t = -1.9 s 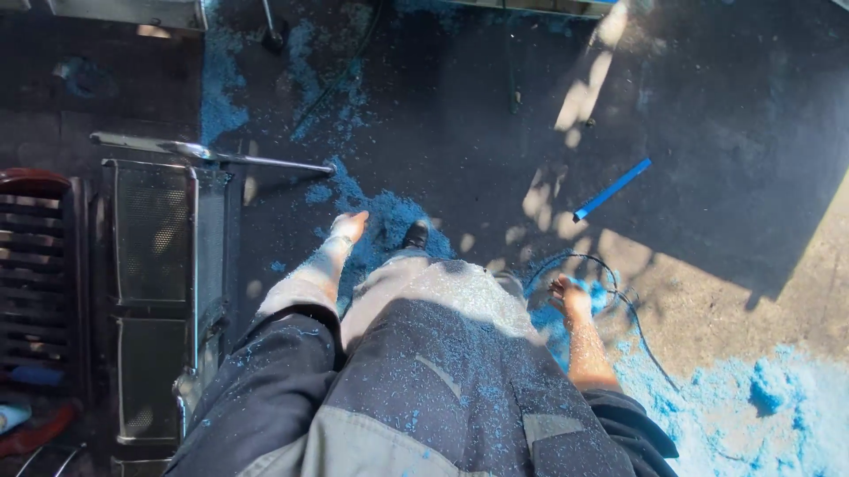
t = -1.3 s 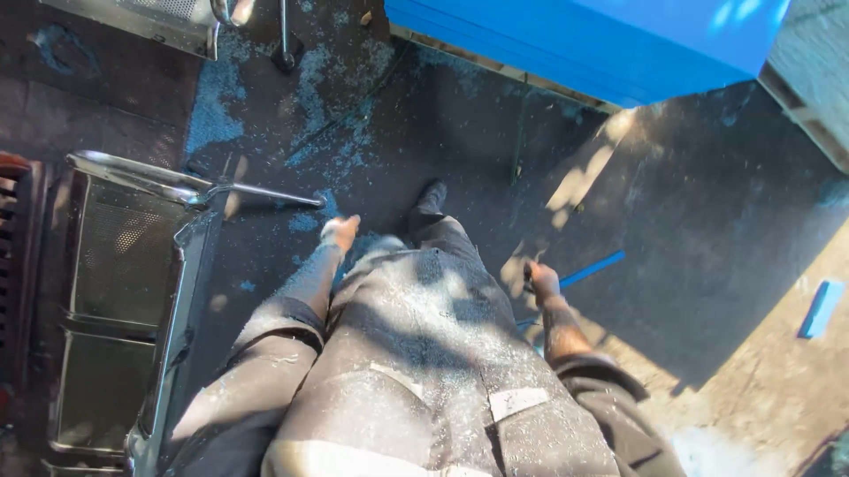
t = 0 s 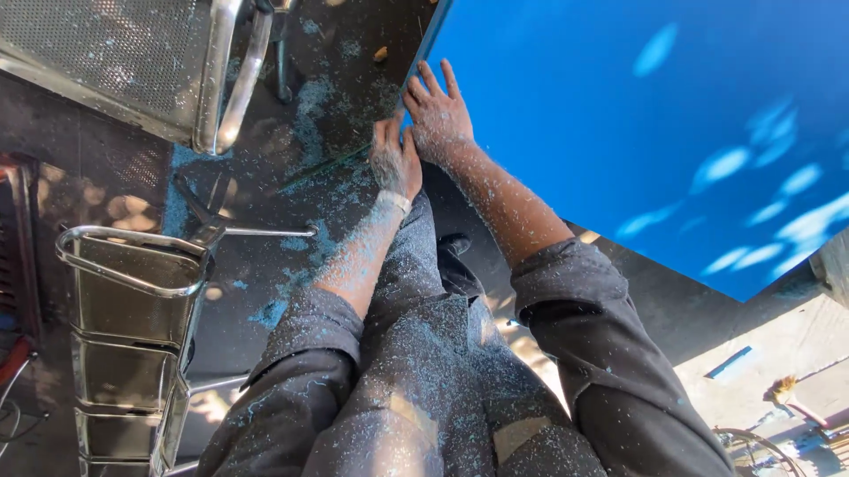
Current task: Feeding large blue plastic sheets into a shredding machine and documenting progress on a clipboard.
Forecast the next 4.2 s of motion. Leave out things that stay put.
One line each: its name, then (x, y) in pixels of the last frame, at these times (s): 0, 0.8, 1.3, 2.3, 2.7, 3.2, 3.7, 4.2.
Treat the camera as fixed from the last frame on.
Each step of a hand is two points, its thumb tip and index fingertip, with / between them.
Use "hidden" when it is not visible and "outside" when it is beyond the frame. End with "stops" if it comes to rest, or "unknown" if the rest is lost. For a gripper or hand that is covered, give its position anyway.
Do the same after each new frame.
large blue plastic sheet: (650, 113) (652, 189) (591, 212) (602, 201) (586, 207) (564, 233) (533, 255) (532, 322)
left hand: (409, 128)/(402, 111) (466, 187)/(451, 177) (517, 342)/(507, 337) outside outside (385, 120)/(349, 83) (423, 210)/(403, 202) (497, 274)/(485, 266)
right hand: (413, 126)/(410, 89) (490, 203)/(483, 193) (537, 343)/(531, 338) (493, 258)/(476, 246) (503, 225)/(484, 207) (423, 208)/(403, 190) (358, 289)/(350, 267) (425, 350)/(425, 328)

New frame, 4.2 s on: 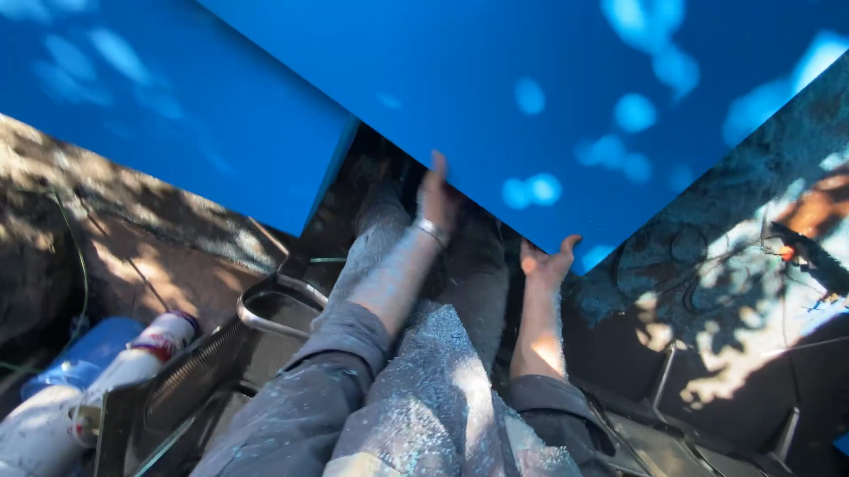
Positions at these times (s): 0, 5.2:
large blue plastic sheet: (557, 86) outside
left hand: (439, 161)/(455, 157) outside

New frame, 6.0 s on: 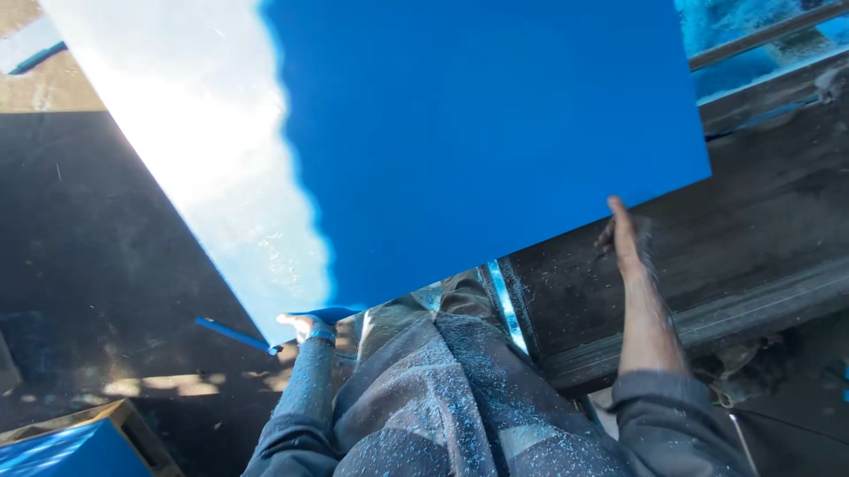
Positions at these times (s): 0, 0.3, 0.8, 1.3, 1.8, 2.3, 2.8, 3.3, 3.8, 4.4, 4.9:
large blue plastic sheet: (391, 126) (354, 132) (313, 153) (363, 172) (387, 200) (388, 202) (390, 222) (414, 265) stops
left hand: (273, 319)/(313, 300) (279, 327)/(318, 311) (195, 276)/(195, 278) (173, 159)/(190, 158) (202, 184)/(203, 178) (207, 184)/(206, 177) (231, 178)/(179, 175) (488, 466)/(502, 456) (530, 454)/(565, 447) (526, 458)/(563, 456) (527, 464)/(563, 456)
right hand: (630, 202)/(624, 212) (500, 273)/(510, 296) (350, 327)/(352, 323) (403, 370)/(403, 356) (408, 392)/(410, 382) (406, 391)/(408, 380) (405, 395)/(402, 376) (451, 438)/(442, 425) (541, 463)/(535, 445) (572, 427)/(565, 402) (563, 413)/(559, 391)

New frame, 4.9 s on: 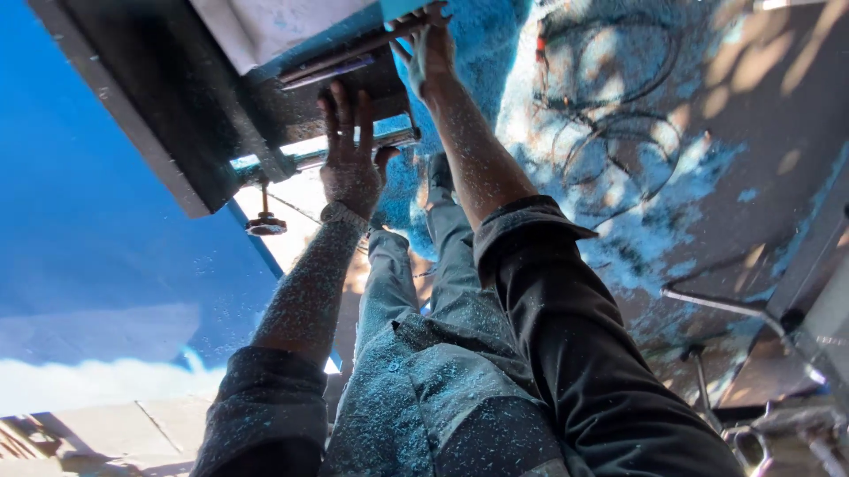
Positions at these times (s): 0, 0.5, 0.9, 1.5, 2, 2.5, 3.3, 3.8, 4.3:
large blue plastic sheet: (100, 258) (100, 258) (100, 258) (38, 291) (20, 290) (40, 274) (42, 274) (36, 272) (23, 276)
left hand: (401, 150)/(360, 91) (416, 141)/(372, 77) (322, 309)/(313, 281) (117, 384)/(61, 383) (89, 401)/(19, 385) (106, 397)/(55, 376) (89, 381)/(57, 376) (72, 373)/(48, 370) (88, 401)/(22, 374)
right hand: (434, 1)/outside outside (459, 143)/(463, 132) (247, 380)/(239, 364) (238, 400)/(211, 370) (250, 386)/(215, 361) (255, 390)/(208, 370) (250, 387)/(205, 362) (243, 384)/(192, 358)

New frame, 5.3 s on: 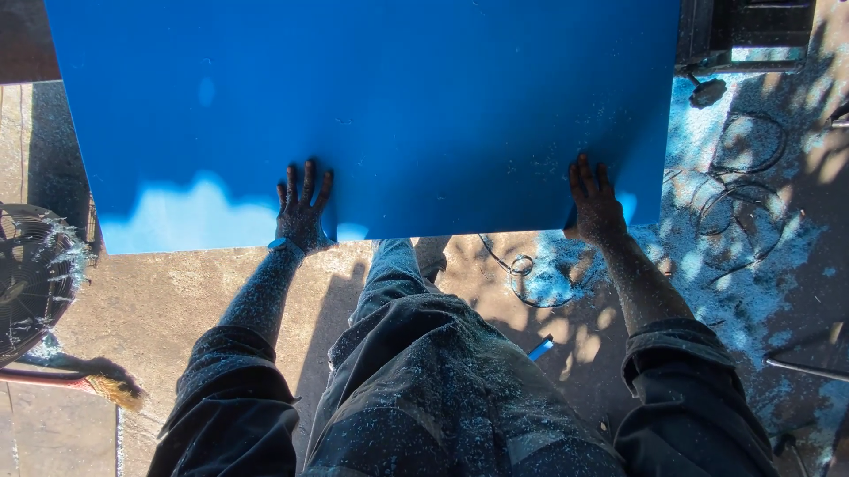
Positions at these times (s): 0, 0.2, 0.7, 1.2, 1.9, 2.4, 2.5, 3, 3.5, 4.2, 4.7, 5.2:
large blue plastic sheet: (371, 113) (373, 99) (374, 77) (370, 44) outside outside outside outside outside outside outside outside
left hand: (340, 247)/(330, 174) (337, 237)/(328, 161) (333, 207)/(323, 126) (328, 178)/(320, 93) (327, 135)/(319, 43) (328, 97)/(316, 2) (327, 92)/outside (320, 56)/outside (317, 20)/outside outside outside outside
right hand: (564, 234)/(574, 166) (565, 224)/(574, 154) (566, 196)/(576, 119) (566, 169)/(578, 87) (570, 129)/(581, 43) (577, 93)/outside (577, 86)/outside (576, 50)/outside (576, 13)/outside outside outside outside

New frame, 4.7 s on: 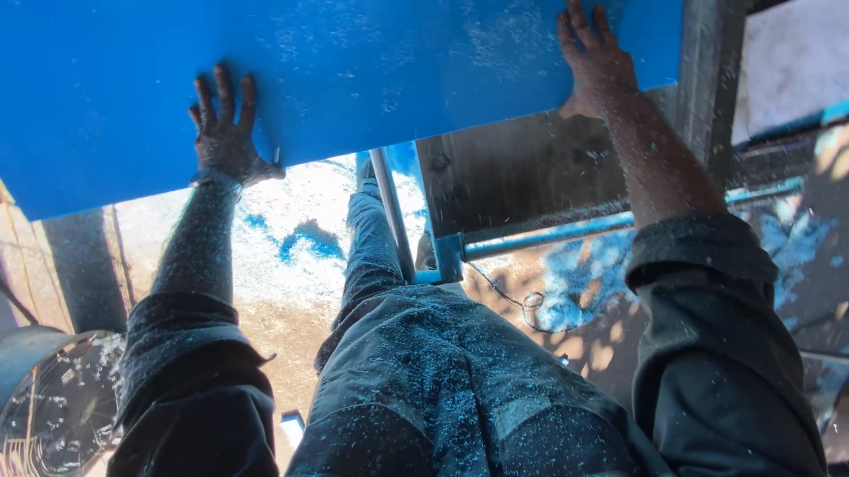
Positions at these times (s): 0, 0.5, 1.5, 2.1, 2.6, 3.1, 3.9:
large blue plastic sheet: (332, 73) (320, 42) outside outside outside outside outside
left hand: (286, 173)/(245, 76) (276, 142)/(231, 33) (254, 67)/outside (241, 41)/outside (227, 21)/outside outside outside
right hand: (565, 112)/(564, 14) (565, 74)/outside outside outside unknown

